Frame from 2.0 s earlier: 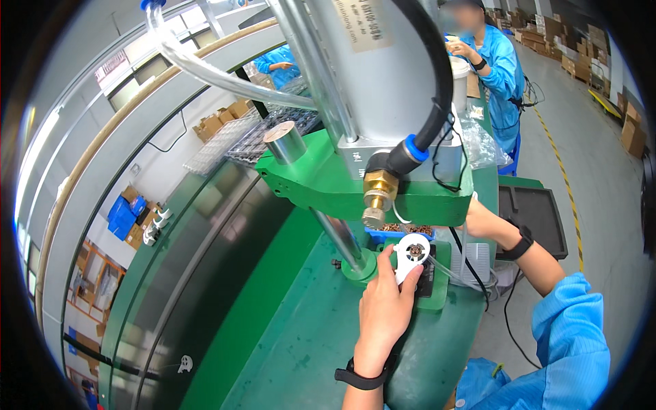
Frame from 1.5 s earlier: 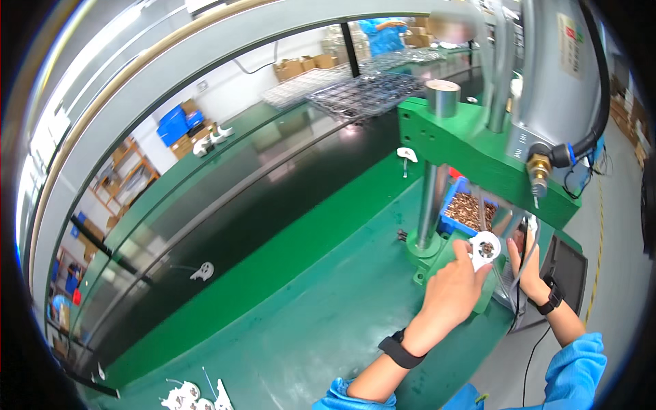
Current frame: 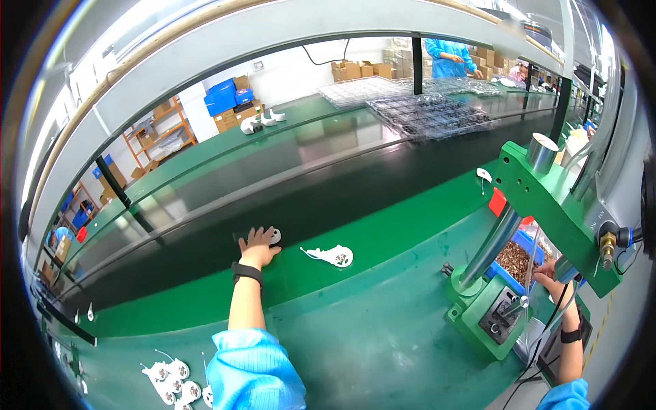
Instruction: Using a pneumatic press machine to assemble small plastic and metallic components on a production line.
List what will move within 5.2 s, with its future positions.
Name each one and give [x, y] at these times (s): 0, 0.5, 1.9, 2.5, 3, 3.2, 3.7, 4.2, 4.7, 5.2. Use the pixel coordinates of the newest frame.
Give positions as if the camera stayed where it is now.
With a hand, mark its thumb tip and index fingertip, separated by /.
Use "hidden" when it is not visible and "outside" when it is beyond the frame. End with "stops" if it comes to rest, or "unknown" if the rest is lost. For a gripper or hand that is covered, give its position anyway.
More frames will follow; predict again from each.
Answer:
white plastic part with metal insert: [273, 236] [317, 219] [503, 299] [493, 301] [493, 298] [490, 299] [491, 299] [481, 300] [484, 304] [415, 286]
left hand: [277, 247]/[271, 228] [312, 218]/[311, 221] [519, 313]/[500, 286] [513, 315]/[500, 289] [514, 312]/[503, 286] [516, 312]/[504, 285] [515, 314]/[501, 288] [513, 315]/[501, 288] [520, 316]/[508, 289] [434, 301]/[427, 272]
right hand: [536, 278]/[538, 274] [548, 285]/[555, 280] [530, 311]/[531, 307] [548, 297]/[548, 289] [527, 298]/[526, 290] [523, 302]/[521, 295] [539, 299]/[547, 280] [536, 293]/[542, 279] [509, 278]/[510, 262] [527, 276]/[527, 272]

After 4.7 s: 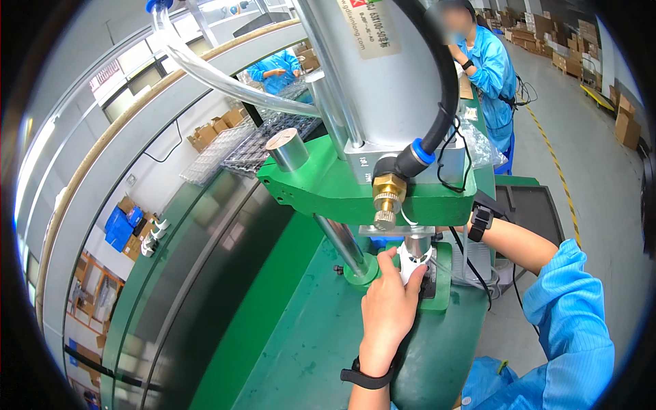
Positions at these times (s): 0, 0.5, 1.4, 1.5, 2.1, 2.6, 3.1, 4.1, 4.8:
white plastic part with metal insert: [412, 262] [347, 290] [239, 279] stops
white plastic part with metal insert: hidden outside outside outside [347, 317] [413, 256] [414, 255] [400, 257] [190, 372]
left hand: [423, 269]/[394, 254] [330, 312]/[310, 293] outside outside [306, 306]/[309, 298] [376, 264]/[375, 267] [376, 272]/[373, 281] [369, 272]/[370, 281] [210, 375]/[201, 374]
right hand: [411, 230]/[401, 217] [426, 216]/[424, 212] [433, 200]/[430, 197] [431, 203]/[428, 199] [445, 227]/[441, 218] [462, 228]/[461, 222] [470, 224]/[469, 218] [475, 226]/[473, 220] [480, 219]/[477, 215]

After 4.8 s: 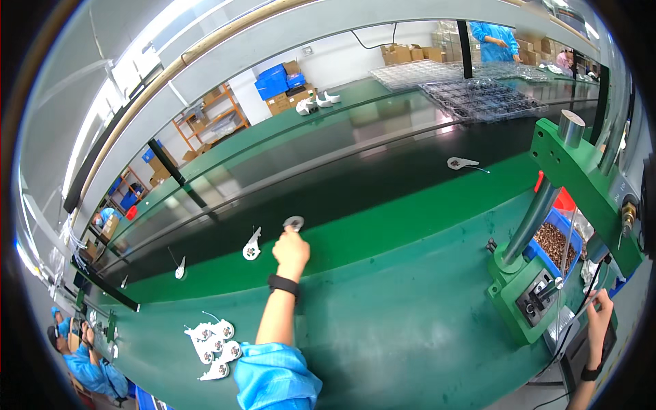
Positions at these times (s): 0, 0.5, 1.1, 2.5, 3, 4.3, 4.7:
white plastic part with metal insert: [293, 223] [485, 167] stops
white plastic part with metal insert: [252, 247] [252, 247] [273, 272] [581, 285] [576, 277] stops
left hand: [296, 238]/[289, 231] [251, 240]/[249, 225] [268, 265]/[256, 259] [547, 285]/[546, 270] [547, 281]/[546, 267] [547, 282]/[548, 270] [545, 283]/[541, 269]
right hand: [590, 304]/[591, 299] [589, 307]/[591, 302] [586, 312]/[590, 310] [576, 301]/[579, 294] [572, 296]/[576, 290] [570, 298]/[575, 292] [564, 301]/[569, 297]

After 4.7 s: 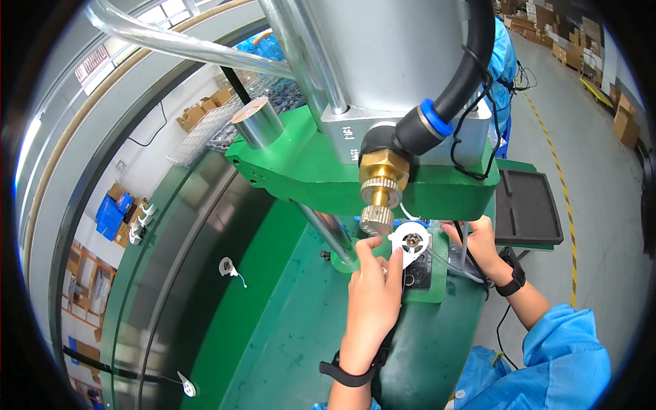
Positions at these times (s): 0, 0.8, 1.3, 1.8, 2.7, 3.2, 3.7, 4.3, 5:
white plastic part with metal insert: [409, 242] [411, 248] [408, 255] [390, 271] [352, 310] [233, 364] [167, 376] stops
white plastic part with metal insert: [189, 387] [189, 387] [189, 387] [189, 387] [189, 387] [189, 387] [189, 387] [197, 346] [447, 262]
left hand: [394, 253]/[382, 242] [389, 256]/[388, 250] [390, 256]/[389, 250] [389, 262]/[384, 257] [403, 258]/[397, 257] [256, 332]/[260, 328] [217, 314]/[219, 298] [249, 300]/[229, 296] [412, 262]/[390, 237]
right hand: [444, 228]/[446, 221] [446, 205]/[439, 199] [418, 241]/[406, 221] [444, 226]/[441, 202] [439, 224]/[435, 218] [413, 216]/[408, 210] [439, 210]/[437, 198] [465, 224]/[460, 217] [485, 238]/[481, 232]

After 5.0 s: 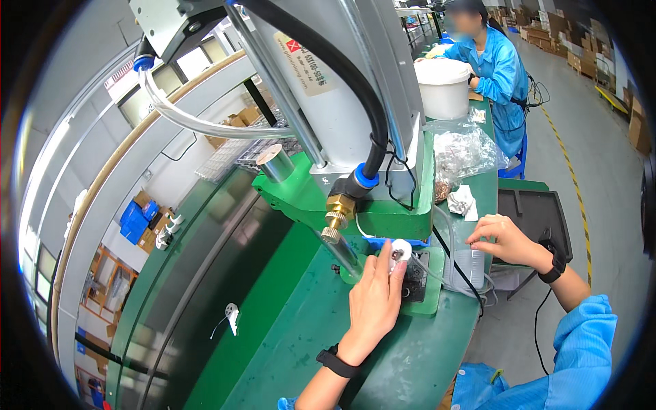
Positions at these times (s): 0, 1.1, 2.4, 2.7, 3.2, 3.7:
white plastic part with metal insert: [400, 251] [390, 257] [391, 259] [391, 258] [389, 265] [402, 257]
left hand: [402, 266]/[386, 246] [409, 272]/[382, 251] [406, 271]/[388, 265] [405, 272]/[385, 266] [404, 273]/[386, 269] [397, 267]/[392, 265]
right hand: [476, 249]/[472, 244] [450, 250]/[446, 247] [412, 258]/[405, 251] [434, 232]/[425, 207] [426, 228]/[424, 212] [408, 232]/[403, 225]

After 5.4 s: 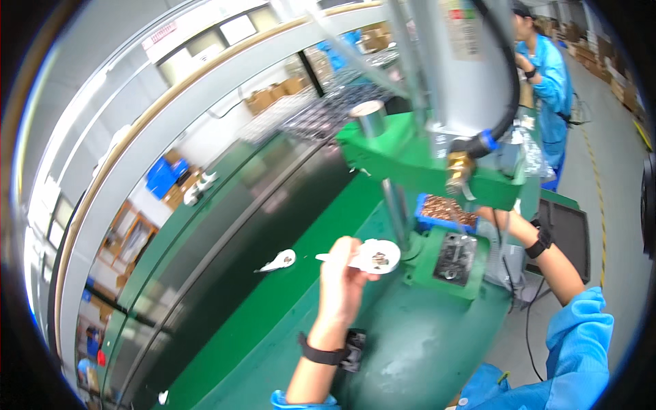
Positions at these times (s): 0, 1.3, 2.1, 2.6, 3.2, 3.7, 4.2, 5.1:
white plastic part with metal insert: [375, 256] [474, 233] [484, 242] [483, 232] [478, 231] [476, 226] [475, 233] [286, 272]
left hand: [345, 241]/[361, 248] [440, 237]/[439, 253] [426, 240]/[427, 255] [437, 237]/[437, 249] [438, 237]/[438, 251] [430, 238]/[439, 246] [429, 238]/[437, 247] [279, 273]/[284, 271]
right hand: [474, 208]/[474, 201] [494, 241]/[494, 238] [489, 238]/[486, 234] [477, 230]/[472, 222] [469, 247]/[457, 233] [492, 232]/[495, 206] [470, 212]/[469, 196] [465, 213]/[463, 207]

